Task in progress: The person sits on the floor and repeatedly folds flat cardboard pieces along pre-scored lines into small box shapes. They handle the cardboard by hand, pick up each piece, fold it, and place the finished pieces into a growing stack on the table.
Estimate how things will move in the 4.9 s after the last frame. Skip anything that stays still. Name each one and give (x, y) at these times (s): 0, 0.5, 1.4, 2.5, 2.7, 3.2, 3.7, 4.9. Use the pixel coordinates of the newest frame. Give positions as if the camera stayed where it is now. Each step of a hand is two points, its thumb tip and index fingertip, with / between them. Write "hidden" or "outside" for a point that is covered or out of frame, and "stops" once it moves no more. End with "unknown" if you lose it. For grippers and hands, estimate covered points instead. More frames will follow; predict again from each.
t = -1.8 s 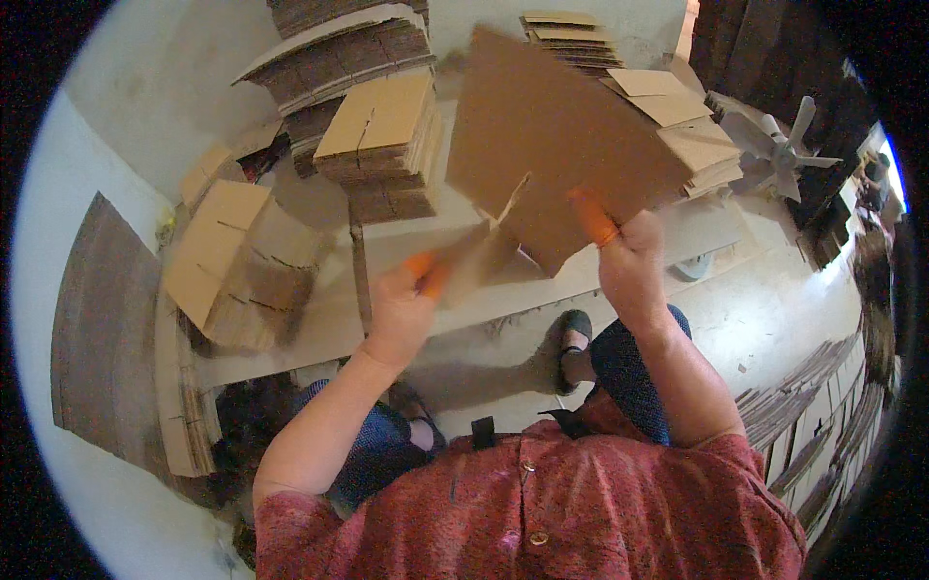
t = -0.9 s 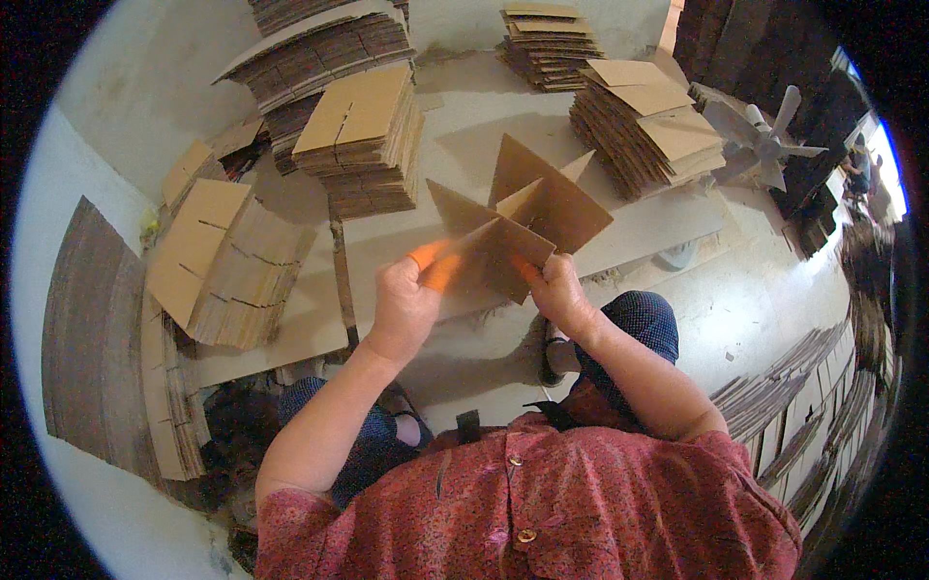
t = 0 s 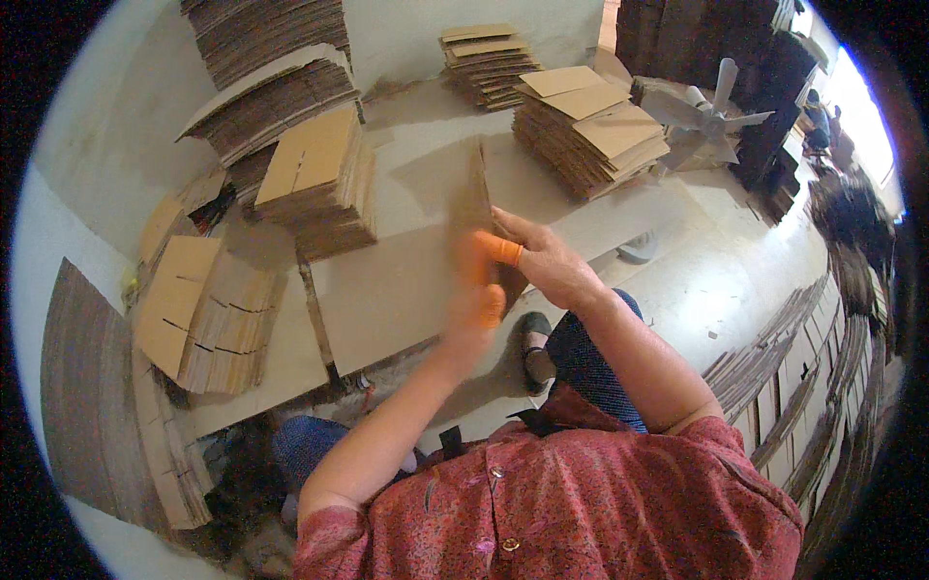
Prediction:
single-slot cardboard sheet: (480, 217) (571, 55) (614, 134) stops
crossed cardboard divider: (480, 196) (531, 14) (573, 104) stops
single-slot cardboard sheet: (309, 155) (309, 155) (302, 141) (417, 231) (405, 241) (425, 213) (435, 216) (457, 209)
double-slot cardboard sheet: (177, 302) (177, 302) (177, 302) (292, 356) (350, 362) (389, 285) (395, 280) (418, 236)
left hand: (504, 289)/(487, 242) (406, 280)/(389, 242) (288, 175)/(291, 167) (290, 322)/(290, 312) (349, 325)/(353, 316) (384, 308)/(380, 297) (388, 280)/(391, 276) (318, 187)/(313, 168)
right hand: (484, 245)/(478, 219) (614, 123)/(596, 73) (454, 195)/(451, 191) (445, 294)/(440, 272) (439, 291)/(433, 270) (458, 262)/(453, 240) (463, 249)/(469, 248) (470, 230)/(483, 226)

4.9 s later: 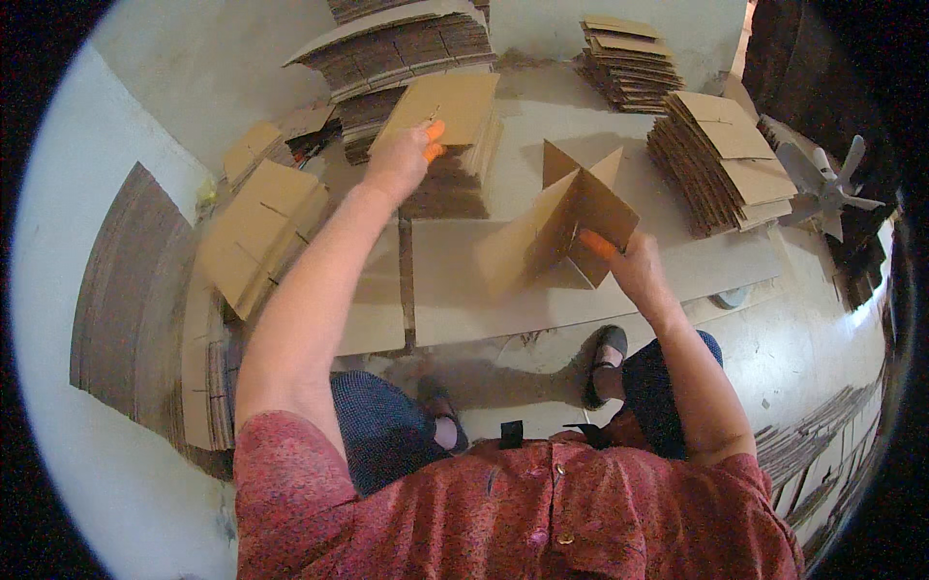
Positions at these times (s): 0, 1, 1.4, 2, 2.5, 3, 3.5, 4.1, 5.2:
single-slot cardboard sheet: (588, 207) hidden hidden (620, 210) (612, 199) (736, 28) (718, 107) stops
double-slot cardboard sheet: (544, 225) (522, 262) (530, 262) (571, 220) (604, 228) (749, 54) (741, 137) stops
single-slot cardboard sheet: (438, 112) (628, 151) (636, 156) (571, 246) (603, 260) (762, 86) (762, 177) stops
single-slot cardboard sheet: hidden (440, 114) (440, 114) (440, 114) (440, 114) (440, 114) (451, 106) (539, 229) (590, 230)
double-slot cardboard sheet: (258, 232) (258, 232) (258, 232) (258, 232) (258, 232) (258, 232) (258, 232) (258, 232) (340, 251)
left hand: (443, 143)/(440, 122) (503, 266)/(503, 249) (510, 271)/(512, 255) (525, 274)/(520, 248) (605, 331)/(591, 258) (492, 215)/(475, 156) (437, 148)/(439, 125) (491, 280)/(507, 244) (358, 254)/(357, 232)
right hand: (597, 233)/(607, 231) (654, 233)/(653, 221) (651, 231)/(645, 219) (588, 284)/(590, 280) (619, 245)/(609, 230) (767, 161)/(761, 111) (704, 172)/(720, 150) (596, 211)/(573, 206) (594, 310)/(600, 275)

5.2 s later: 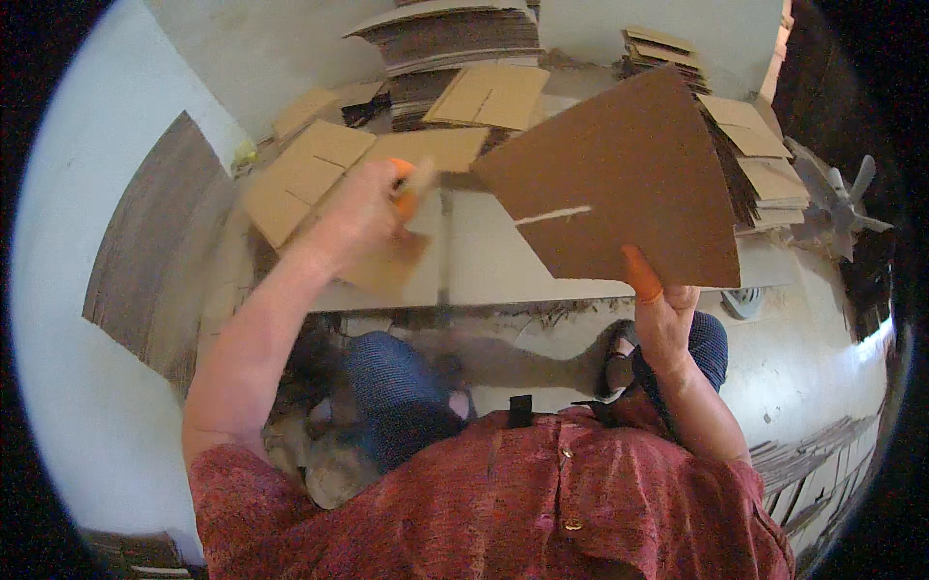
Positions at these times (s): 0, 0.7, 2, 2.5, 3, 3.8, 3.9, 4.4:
single-slot cardboard sheet: (624, 188) (597, 232) hidden hidden (668, 202) (627, 155) (629, 157) (581, 201)
double-slot cardboard sheet: (395, 196) (568, 250) hidden (574, 231) (625, 199) (634, 177) (635, 187) (624, 213)
single-slot cardboard sheet: (488, 96) (488, 96) (649, 143) (616, 187) (599, 231) (636, 217) (644, 232) (641, 260)
left hand: (413, 199)/(413, 181) (563, 219)/(560, 199) (590, 210)/(602, 168) (559, 226)/(562, 208) (580, 230)/(576, 200) (650, 276)/(643, 226) (636, 268)/(619, 214) (561, 214)/(567, 202)
right hand: (624, 262)/(630, 231) (614, 263)/(632, 281) (683, 153)/(671, 136) (629, 225)/(624, 220) (614, 256)/(618, 254) (653, 227)/(651, 212) (668, 234)/(661, 220) (675, 253)/(689, 202)

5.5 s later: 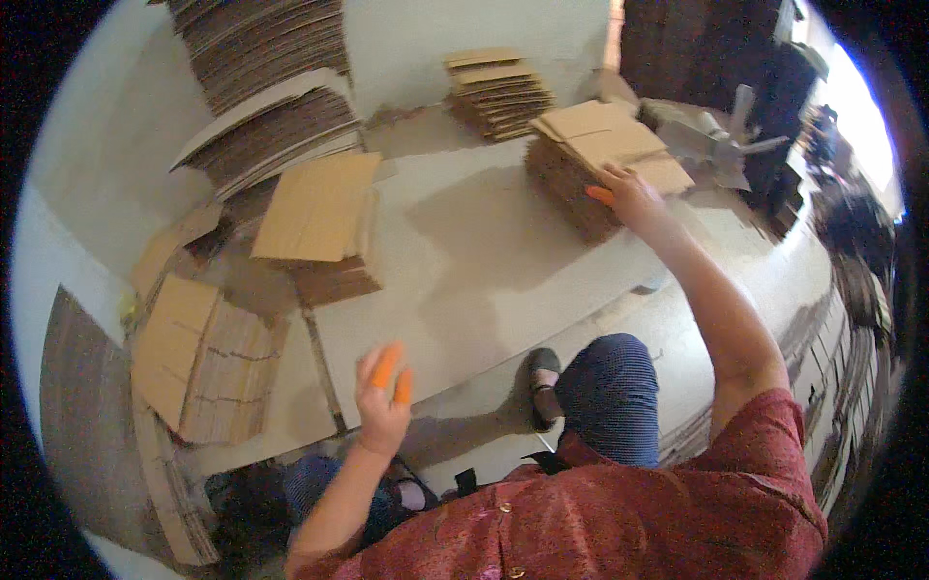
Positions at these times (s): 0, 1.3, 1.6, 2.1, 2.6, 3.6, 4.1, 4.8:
single-slot cardboard sheet: (316, 207) (459, 332) (469, 344) (521, 304) (462, 294) (462, 280) (462, 280) hidden
double-slot cardboard sheet: (174, 345) (170, 345) (165, 344) (341, 412) (414, 392) (425, 306) (425, 306) (417, 345)
single-slot cardboard sheet: hidden (310, 210) (310, 210) (310, 210) (310, 210) (311, 202) (317, 194) (480, 217)
left hand: (403, 371)/(391, 345) (198, 363)/(180, 361) (172, 353)/(176, 358) (348, 378)/(345, 371) (419, 368)/(418, 355) (309, 240)/(309, 217) (307, 236)/(306, 211) (401, 358)/(396, 336)
right hand: (598, 185)/(601, 165) (476, 365)/(483, 365) (497, 373)/(507, 375) (546, 375)/(539, 358) (504, 342)/(511, 345) (497, 277)/(511, 251) (481, 241)/(452, 242) (501, 289)/(488, 282)

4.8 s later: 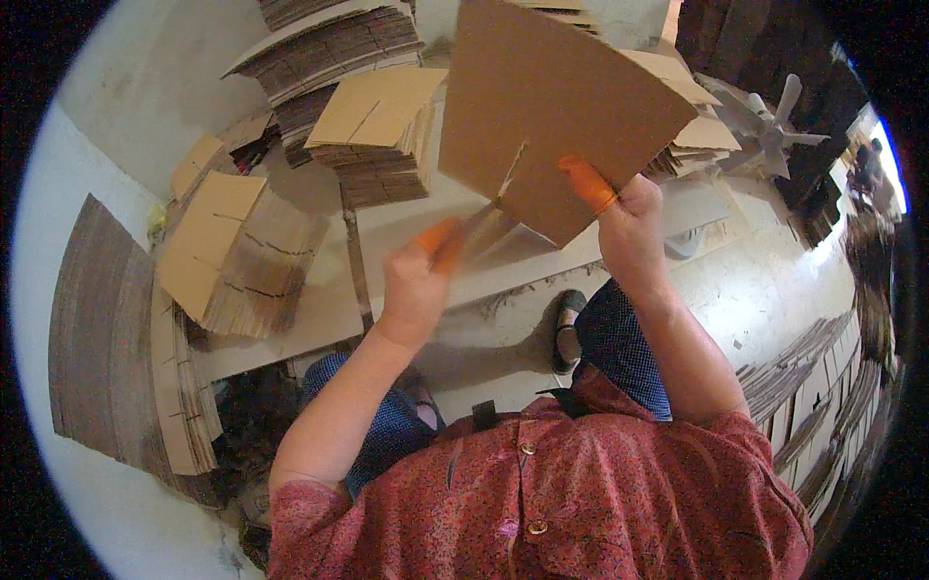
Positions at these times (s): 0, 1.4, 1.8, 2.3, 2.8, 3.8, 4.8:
single-slot cardboard sheet: hidden (553, 161) outside (643, 56) (633, 59) (603, 22) (600, 21)
double-slot cardboard sheet: (476, 235) (555, 189) (681, 7) (671, 83) (663, 86) (621, 49) (623, 48)
single-slot cardboard sheet: (559, 116) (561, 226) (711, 47) (694, 121) (694, 128) (642, 75) (644, 74)
stack of flattened cardboard dividers: (685, 123) (685, 123) (685, 123) (685, 123) (665, 113) (622, 74) (621, 77)
single-slot cardboard sheet: (374, 109) (374, 109) (374, 109) (382, 104) (385, 102) (383, 100) (519, 202)
left hand: (459, 245)/(457, 223) (554, 265)/(559, 220) (434, 200)/(415, 153) (372, 147)/(385, 121) (369, 152)/(385, 123) (376, 147)/(378, 127) (304, 243)/(264, 212)
right hand: (573, 180)/(561, 172) (558, 215)/(545, 213) (698, 91)/(695, 44) (683, 114)/(703, 96) (710, 159)/(677, 144) (631, 83)/(621, 94) (550, 228)/(551, 233)

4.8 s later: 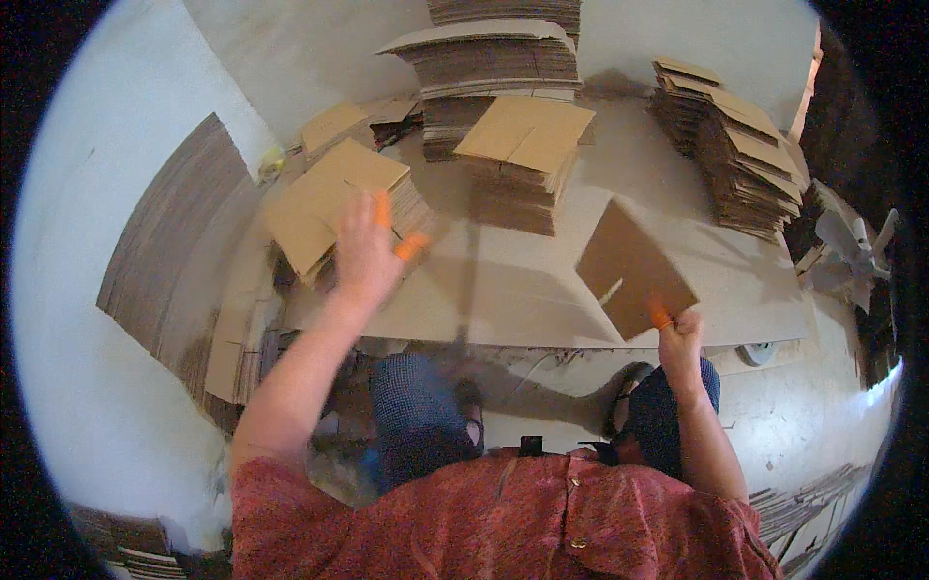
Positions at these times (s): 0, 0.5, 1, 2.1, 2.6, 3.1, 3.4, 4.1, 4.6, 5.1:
single-slot cardboard sheet: (634, 270) (637, 278) (625, 276) (658, 248) (670, 238) (670, 238) (670, 238) (670, 238) (677, 247) (739, 231)
double-slot cardboard sheet: (331, 203) (357, 203) (538, 342) (614, 254) (639, 242) (608, 276) (614, 285) (648, 263) (670, 274) (746, 272)
single-slot cardboard sheet: (525, 132) (525, 132) (525, 132) (530, 131) (639, 149) (714, 204) (679, 237) (656, 289) (682, 309) (765, 313)
left hand: (427, 241)/(396, 198) (376, 226)/(364, 229) (566, 312)/(573, 302) (533, 170)/(530, 139) (585, 188)/(599, 163) (597, 282)/(594, 269) (595, 287)/(599, 272) (619, 309)/(611, 268) (663, 373)/(677, 314) (632, 360)/(638, 343)
right hand: (655, 304)/(653, 307) (655, 326)/(650, 322) (643, 328)/(641, 315) (665, 280)/(673, 295) (721, 218)/(704, 208) (734, 258)/(728, 246) (699, 281)/(694, 274) (705, 306)/(717, 284) (686, 316)/(675, 291) (732, 330)/(740, 293)

